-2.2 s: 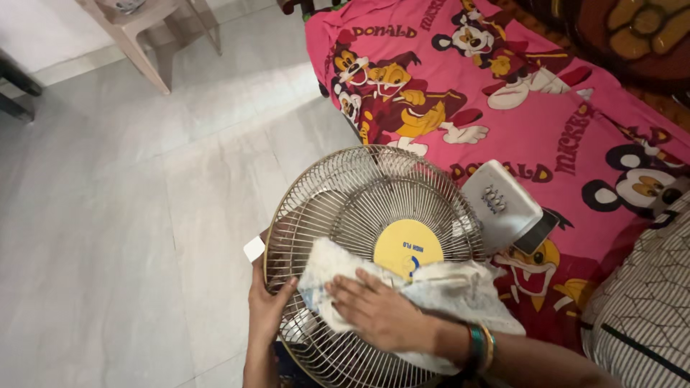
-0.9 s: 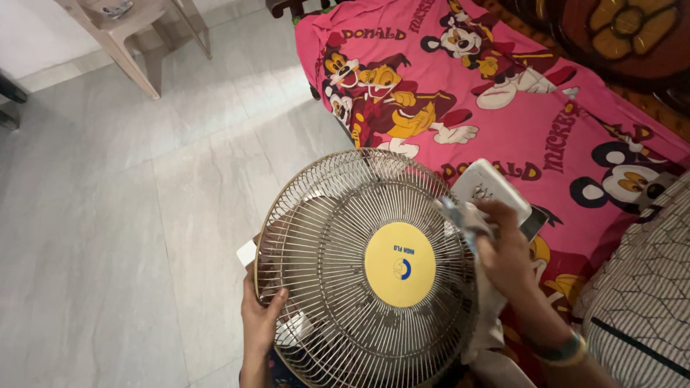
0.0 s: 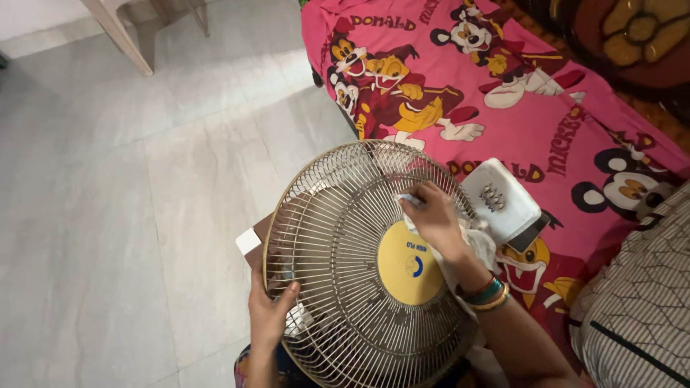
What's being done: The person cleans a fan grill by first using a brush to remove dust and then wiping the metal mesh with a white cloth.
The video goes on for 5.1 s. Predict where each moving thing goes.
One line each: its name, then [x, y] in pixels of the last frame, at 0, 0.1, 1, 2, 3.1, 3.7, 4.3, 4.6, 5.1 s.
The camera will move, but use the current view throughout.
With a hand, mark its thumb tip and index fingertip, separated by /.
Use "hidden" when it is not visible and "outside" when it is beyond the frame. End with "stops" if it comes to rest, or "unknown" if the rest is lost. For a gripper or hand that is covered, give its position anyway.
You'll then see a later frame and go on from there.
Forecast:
white cloth: [466, 250] [466, 251] [445, 257] [447, 261] [447, 262] [447, 263] [456, 252] [445, 257] [441, 246]
left hand: [297, 282]/[271, 256] [298, 282]/[271, 255] [299, 281]/[268, 256] [361, 276]/[334, 241] stops
right hand: [401, 199]/[406, 191] [403, 194]/[409, 189] [400, 202]/[406, 197] [400, 203]/[401, 200] [397, 204]/[399, 201] [396, 205]/[397, 203] [402, 218]/[403, 213] [395, 198]/[394, 195] [392, 169]/[393, 164]

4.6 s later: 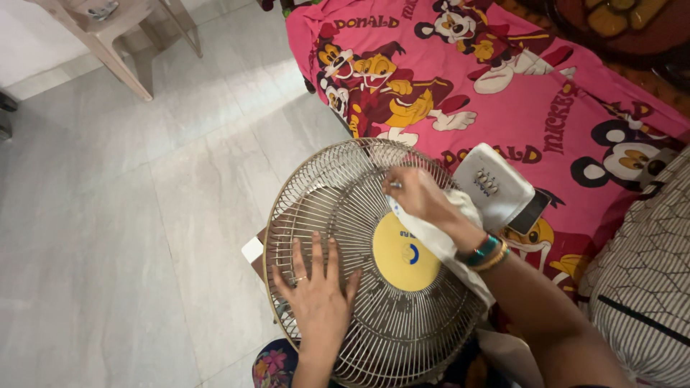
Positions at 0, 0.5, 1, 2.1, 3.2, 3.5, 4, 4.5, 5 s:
white cloth: [442, 241] [439, 232] [466, 243] [398, 265] [442, 264] [451, 264] [456, 278] [448, 295] [466, 247]
left hand: [358, 270]/[331, 238] [358, 270]/[331, 240] [357, 272]/[329, 242] [307, 259]/[313, 242] [410, 305]/[408, 284] [412, 312]/[410, 296] [376, 289]/[381, 278] [374, 272]/[375, 255] [384, 254]/[350, 214]
right hand: [388, 188]/[387, 185] [384, 159]/[384, 155] [434, 165]/[422, 164] [418, 275]/[409, 255] [434, 307]/[419, 295] [428, 310]/[425, 299] [392, 283]/[385, 275] [401, 264]/[398, 251] [412, 166]/[415, 157]

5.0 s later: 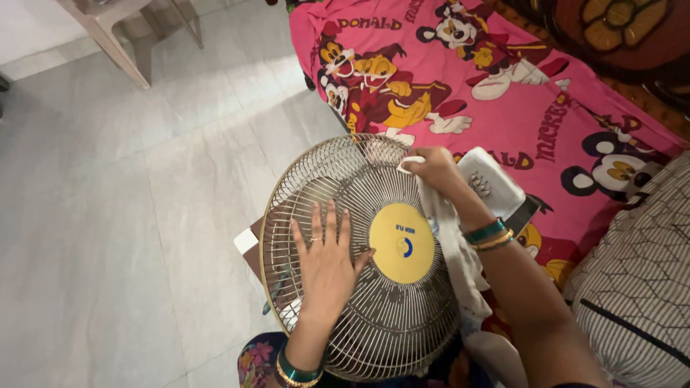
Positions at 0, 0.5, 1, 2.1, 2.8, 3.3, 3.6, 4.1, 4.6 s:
white cloth: [455, 246] [451, 251] [449, 249] [448, 251] [457, 261] [459, 263] [455, 258] [451, 254] [448, 247]
right hand: [405, 165]/[409, 157] [396, 168]/[401, 156] [396, 164]/[398, 159] [401, 185]/[402, 183] [410, 210]/[412, 206] [431, 196]/[424, 192] [413, 176]/[413, 175] [400, 164]/[403, 156] [396, 162]/[399, 160]

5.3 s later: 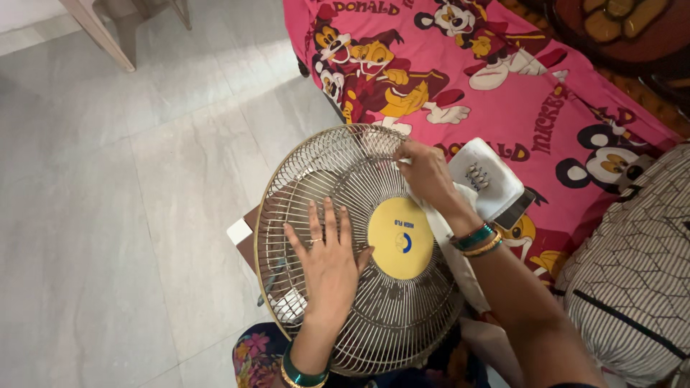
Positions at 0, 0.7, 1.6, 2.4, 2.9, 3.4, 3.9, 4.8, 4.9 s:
white cloth: [447, 235] [455, 241] [456, 238] [451, 238] [462, 255] [456, 240] [447, 234] [444, 230] [444, 230]
right hand: [399, 163]/[398, 157] [406, 183]/[406, 183] [405, 199]/[408, 198] [430, 202]/[428, 191] [442, 185]/[440, 183] [406, 165]/[411, 161] [391, 158]/[394, 151] stops

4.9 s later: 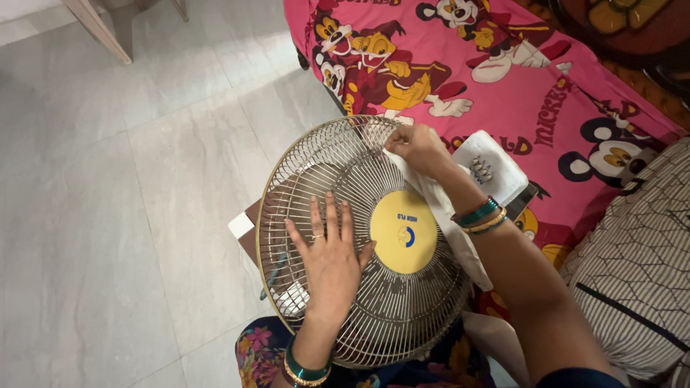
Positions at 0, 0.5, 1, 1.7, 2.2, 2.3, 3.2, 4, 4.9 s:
white cloth: [447, 221] [448, 215] [444, 216] [449, 223] [459, 209] [459, 209] [444, 216] [449, 223] [465, 216]
right hand: [391, 146]/[392, 144] [393, 149]/[394, 146] [388, 151]/[387, 144] [397, 169]/[397, 168] [401, 185]/[400, 183] [403, 187]/[403, 186] [392, 155]/[391, 151] [402, 186]/[402, 180] [417, 210]/[414, 207]

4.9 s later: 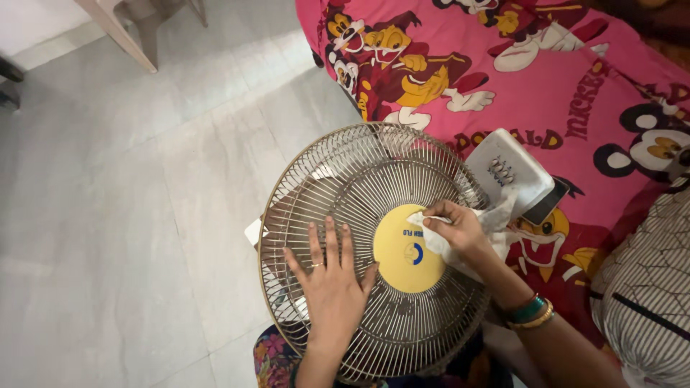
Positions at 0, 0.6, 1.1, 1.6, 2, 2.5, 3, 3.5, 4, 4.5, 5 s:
white cloth: [480, 228] [479, 223] [474, 221] [473, 222] [472, 222] [460, 212] [461, 215] [469, 229] [473, 235] [484, 249] [454, 282]
right hand: [427, 222]/[425, 218] [405, 201]/[407, 189] [403, 202]/[403, 193] [403, 204]/[404, 192] [401, 201]/[402, 188] [378, 172]/[380, 164] [383, 187]/[382, 182] [395, 210]/[392, 202] [400, 212]/[400, 205] [423, 226]/[420, 223] [443, 210]/[437, 195]

